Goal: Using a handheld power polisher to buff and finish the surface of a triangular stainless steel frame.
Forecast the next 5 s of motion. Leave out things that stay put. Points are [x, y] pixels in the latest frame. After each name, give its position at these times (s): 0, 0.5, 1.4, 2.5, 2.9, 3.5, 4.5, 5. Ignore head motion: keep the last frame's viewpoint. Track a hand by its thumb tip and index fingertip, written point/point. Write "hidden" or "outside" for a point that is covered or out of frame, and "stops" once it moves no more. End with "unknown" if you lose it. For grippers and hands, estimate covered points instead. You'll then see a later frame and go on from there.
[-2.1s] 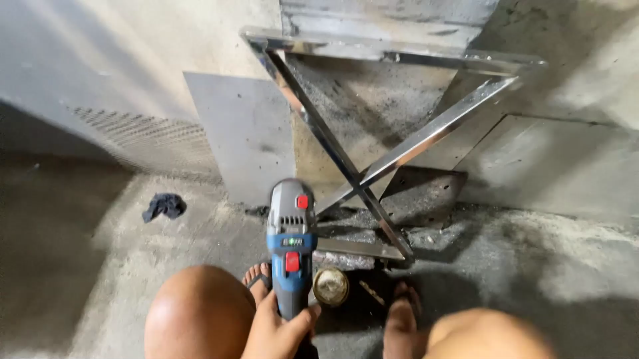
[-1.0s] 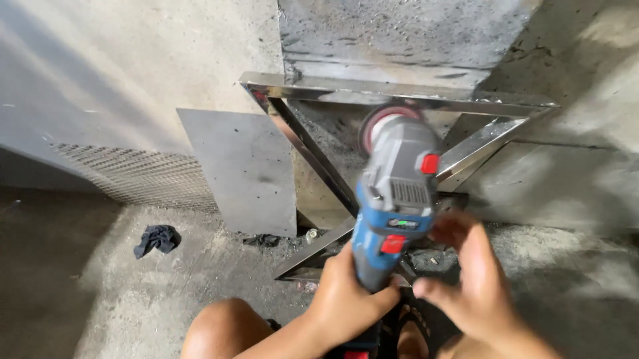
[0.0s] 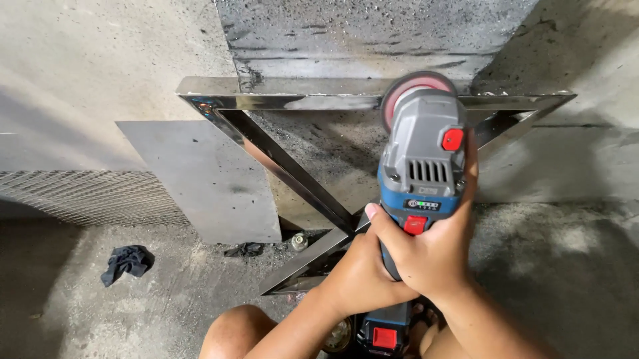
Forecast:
blue and grey cordless polisher: [415, 223] [415, 223] [413, 233] [419, 233] [406, 236] [403, 234] [410, 231] [406, 227]
left hand: [424, 279]/[420, 225] [412, 279]/[405, 230] [421, 272]/[422, 227] [429, 269]/[428, 230] [427, 272]/[426, 233] [428, 275]/[427, 239] [420, 269]/[421, 234] [421, 268]/[421, 235]
right hand: [377, 207]/[470, 135] [373, 209]/[456, 149] [375, 215]/[434, 165] [380, 218]/[442, 165] [369, 221]/[426, 165] [367, 222]/[429, 162] [371, 217]/[431, 164] [367, 214]/[424, 157]

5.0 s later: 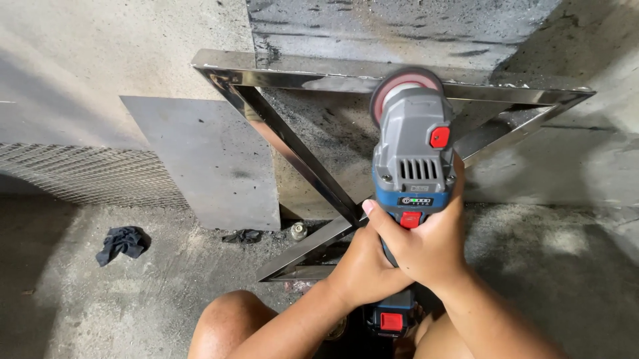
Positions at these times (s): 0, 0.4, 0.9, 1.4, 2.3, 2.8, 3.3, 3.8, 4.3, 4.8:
blue and grey cordless polisher: [410, 217] [409, 216] [409, 217] [409, 218] [409, 210] [403, 219] [388, 227] [394, 239] [397, 224] [389, 224]
left hand: [422, 260]/[424, 227] [421, 256]/[418, 220] [420, 255]/[417, 219] [420, 254]/[418, 217] [419, 260]/[414, 223] [413, 264]/[407, 225] [414, 266]/[410, 232] [413, 274]/[410, 241] [407, 260]/[406, 227] [403, 260]/[401, 229]
right hand: [372, 202]/[434, 147] [370, 203]/[433, 148] [369, 202]/[431, 149] [370, 202]/[431, 147] [367, 195]/[437, 142] [363, 203]/[431, 150] [351, 215]/[407, 156] [356, 225]/[413, 165] [358, 210]/[424, 154] [350, 211]/[410, 153]

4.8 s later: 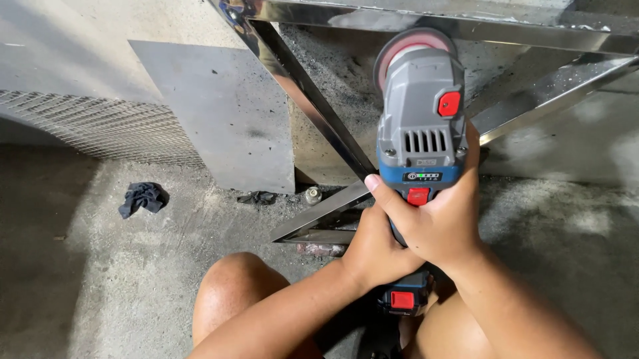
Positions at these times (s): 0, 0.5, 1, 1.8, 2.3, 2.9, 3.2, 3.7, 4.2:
blue and grey cordless polisher: [418, 194] [410, 195] [408, 194] [412, 192] [409, 192] [402, 178] [412, 188] [405, 186] [418, 189]
left hand: [429, 233]/[429, 200] [430, 226]/[432, 194] [427, 228]/[430, 193] [424, 228]/[425, 194] [419, 228]/[419, 198] [418, 222]/[417, 186] [420, 225]/[417, 190] [421, 223]/[420, 187] [422, 230]/[419, 194]
right hand: [376, 178]/[453, 114] [370, 179]/[447, 113] [369, 179]/[444, 111] [371, 176]/[449, 113] [368, 177]/[436, 112] [359, 165]/[438, 92] [367, 168]/[440, 106] [361, 171]/[434, 103] [376, 166]/[455, 112]

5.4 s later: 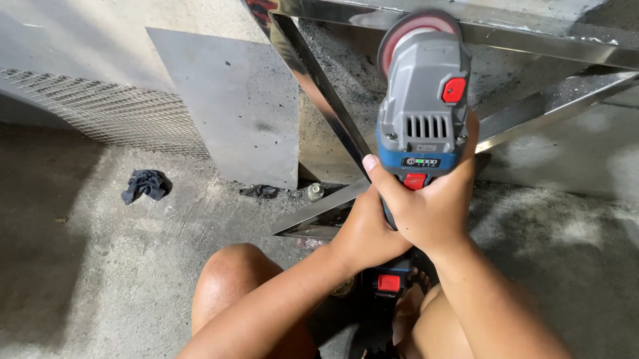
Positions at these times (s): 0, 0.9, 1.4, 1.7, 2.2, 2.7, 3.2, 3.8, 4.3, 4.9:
blue and grey cordless polisher: [415, 179] [398, 184] [401, 162] [393, 171] [386, 169] [396, 172] [388, 177] [376, 172] [402, 184] [410, 179]
left hand: [421, 216]/[426, 177] [413, 219]/[417, 188] [415, 206]/[420, 170] [409, 210]/[413, 178] [406, 208]/[413, 179] [407, 207]/[414, 182] [409, 213]/[416, 185] [416, 216]/[419, 183] [423, 228]/[423, 189] [423, 223]/[422, 181]
right hand: [374, 158]/[452, 100] [361, 167]/[433, 106] [359, 146]/[436, 78] [356, 154]/[427, 88] [348, 155]/[416, 83] [357, 155]/[429, 86] [350, 166]/[410, 96] [341, 163]/[392, 86] [365, 171]/[429, 110] [372, 161]/[441, 104]

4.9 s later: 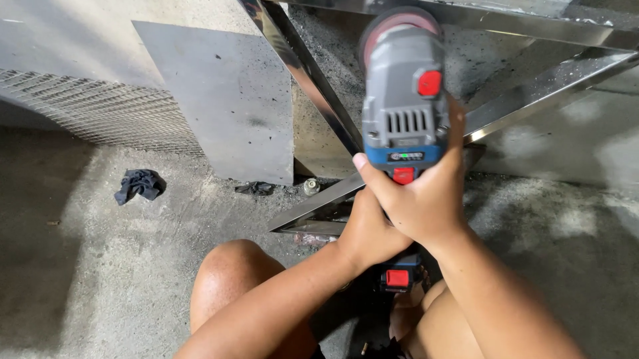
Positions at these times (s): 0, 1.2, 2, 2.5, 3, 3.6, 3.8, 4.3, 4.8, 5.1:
blue and grey cordless polisher: [403, 174] [420, 181] [380, 169] [405, 181] [429, 200] [443, 193] [471, 198] [493, 185] [513, 197] [497, 183]
left hand: [418, 218]/[416, 175] [348, 202]/[349, 179] [393, 208]/[387, 178] [411, 222]/[403, 189] [420, 232]/[427, 187] [438, 255]/[416, 210] [425, 288]/[398, 242] outside outside outside
right hand: [364, 157]/[433, 96] [384, 159]/[466, 110] [344, 156]/[406, 84] [368, 162]/[436, 109] [391, 176]/[480, 131] [405, 178]/[481, 127] [425, 181]/[497, 131] [447, 174]/[509, 136] [466, 180]/[528, 148] [452, 171]/[513, 136]

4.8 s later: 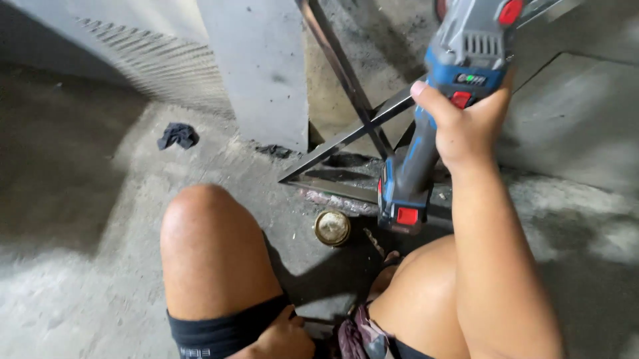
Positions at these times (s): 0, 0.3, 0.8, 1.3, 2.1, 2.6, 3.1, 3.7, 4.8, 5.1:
blue and grey cordless polisher: [459, 101] [445, 88] [414, 82] [401, 77] [421, 80] [408, 57] [395, 61] [347, 44] [356, 61] [344, 49]
left hand: [306, 349]/[300, 352] [311, 322]/[310, 322] [311, 328]/[308, 328] [291, 267]/[280, 249] [403, 141]/[407, 101] [401, 115]/[395, 86] [389, 111]/[387, 84] [367, 87]/[364, 60] [368, 104]/[370, 78] [365, 89]/[365, 65]
right hand: [419, 84]/[472, 54] [405, 74]/[459, 43] [376, 66]/[429, 26] [364, 60]/[421, 12] [375, 49]/[432, 11] [366, 29]/outside [355, 31]/outside [308, 24]/outside [319, 44]/outside [306, 32]/outside

